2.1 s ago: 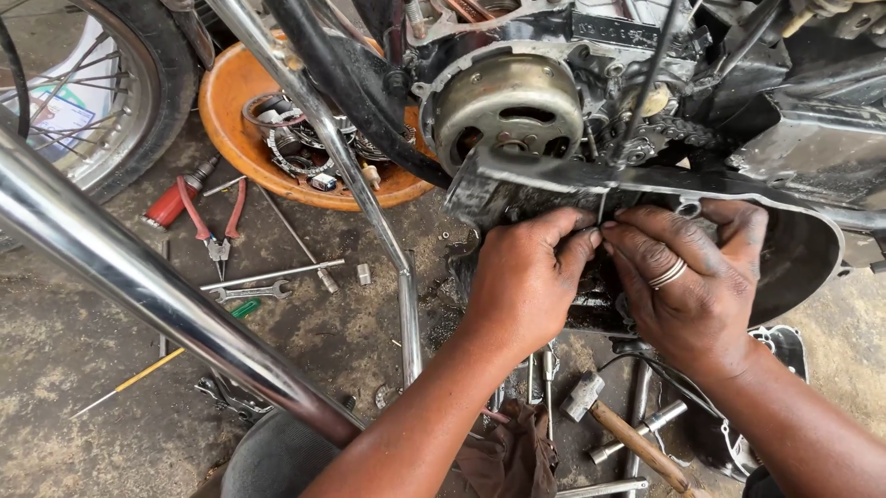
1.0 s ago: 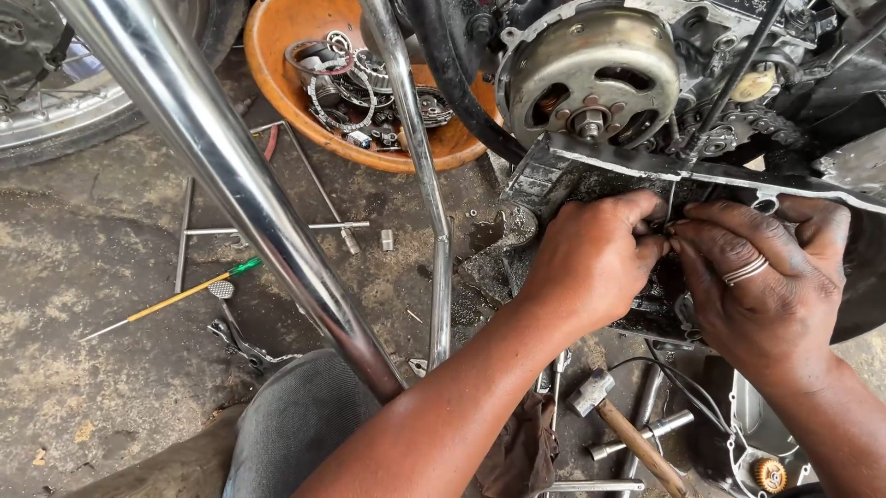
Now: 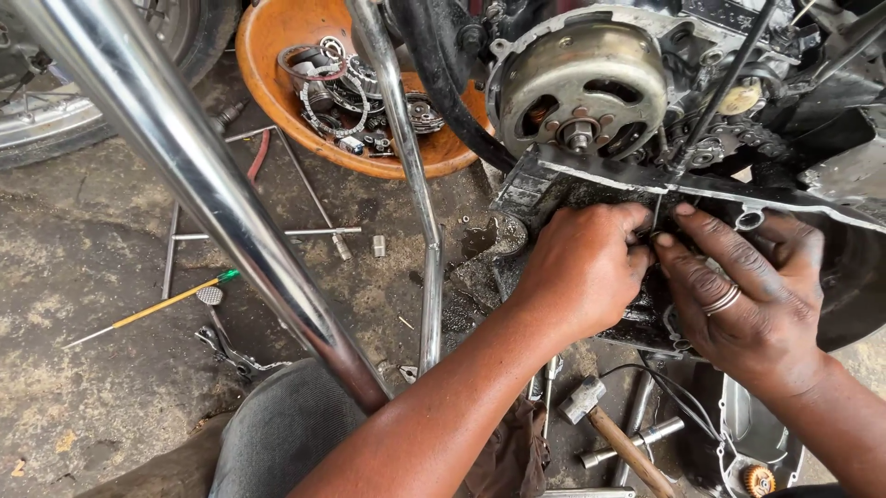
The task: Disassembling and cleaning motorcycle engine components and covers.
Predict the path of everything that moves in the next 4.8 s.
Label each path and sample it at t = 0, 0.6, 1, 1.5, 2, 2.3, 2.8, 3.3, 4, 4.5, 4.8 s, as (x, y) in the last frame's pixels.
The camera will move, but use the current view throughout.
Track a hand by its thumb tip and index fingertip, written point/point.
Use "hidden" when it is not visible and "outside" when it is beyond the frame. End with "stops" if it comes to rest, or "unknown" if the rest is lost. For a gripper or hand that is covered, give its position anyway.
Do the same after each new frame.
black engine side cover: (720, 210) (727, 212) (721, 215) (722, 217) (728, 214) (722, 213) (726, 214) (731, 232) stops
black clutch cable with wire end: (714, 100) (715, 88) (706, 100) (698, 112) (704, 98) (707, 90) (704, 73) (674, 78) (665, 68) (657, 64) (668, 58)
left hand: (648, 253)/(648, 231) (639, 240)/(638, 233) (637, 239)/(633, 234) (640, 248)/(639, 235) (643, 243)/(642, 230) (638, 243)/(638, 230) (641, 242)/(648, 226) (643, 229)/(647, 234) (661, 227)/(659, 228) (672, 244)/(660, 232) (668, 238)/(661, 228)
right hand: (673, 256)/(662, 243) (673, 279)/(654, 245) (672, 274)/(654, 243) (672, 276)/(657, 246) (671, 265)/(670, 245) (674, 277)/(660, 246) (672, 281)/(653, 239) (672, 293)/(648, 241) (674, 300)/(647, 253) (678, 299)/(651, 260) (671, 288)/(669, 261)

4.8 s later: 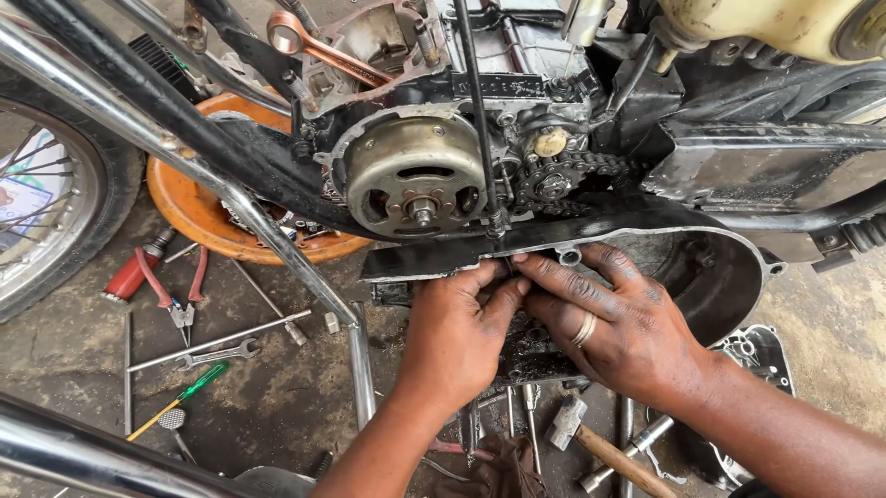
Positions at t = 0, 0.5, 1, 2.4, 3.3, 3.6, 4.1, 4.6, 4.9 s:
black engine side cover: (587, 268) (590, 272) (585, 279) (583, 270) (587, 267) (593, 271) (579, 261) (566, 259) (563, 257)
black clutch cable with wire end: (482, 125) (493, 117) (514, 115) (511, 136) (507, 120) (503, 123) (502, 138) (511, 147) (511, 149)
left hand: (524, 286)/(523, 274) (519, 307)/(522, 288) (519, 318)/(517, 294) (524, 291)/(523, 292) (505, 296)/(510, 287) (511, 307)/(502, 265) (510, 302)/(511, 270) (517, 303)/(514, 266) (518, 305)/(517, 269)
right hand: (551, 325)/(535, 305) (543, 329)/(551, 310) (540, 330)/(536, 305) (532, 307)/(534, 292) (540, 322)/(545, 306) (539, 321)/(546, 302) (535, 311)/(535, 292) stops

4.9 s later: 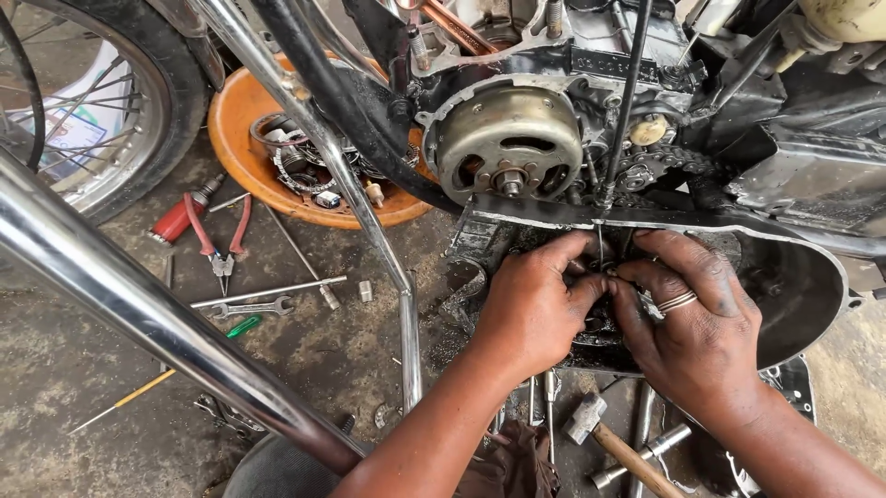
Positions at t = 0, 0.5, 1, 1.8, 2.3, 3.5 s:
black clutch cable with wire end: (623, 122) (618, 113) (621, 110) (628, 105) (627, 96) (632, 106)
left hand: (605, 282)/(606, 245) (601, 273)/(601, 263) (591, 261)/(587, 263) (596, 264)/(597, 253) (595, 263)/(599, 233) (594, 258)/(598, 235)

